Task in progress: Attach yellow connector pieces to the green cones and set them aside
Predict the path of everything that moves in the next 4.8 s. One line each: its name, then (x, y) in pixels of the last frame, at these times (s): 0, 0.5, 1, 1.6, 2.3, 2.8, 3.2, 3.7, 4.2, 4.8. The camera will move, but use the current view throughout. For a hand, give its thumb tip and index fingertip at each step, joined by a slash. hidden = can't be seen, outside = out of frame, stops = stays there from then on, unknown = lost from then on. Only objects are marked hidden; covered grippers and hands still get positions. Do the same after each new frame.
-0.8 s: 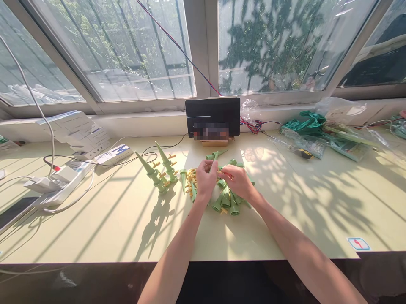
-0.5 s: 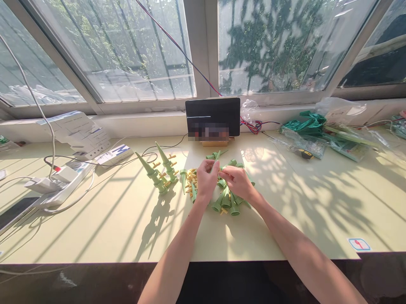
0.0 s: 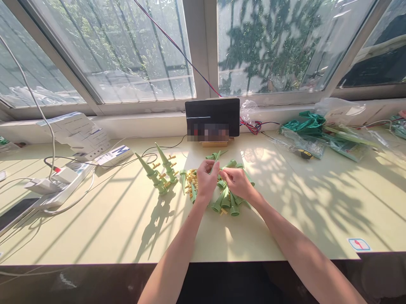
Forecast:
right hand: (221, 172)/(231, 181) (219, 175)/(227, 182) (222, 175)/(232, 183) (218, 175)/(226, 183) (216, 177)/(218, 179) (217, 176)/(221, 180) (219, 175)/(227, 182) stops

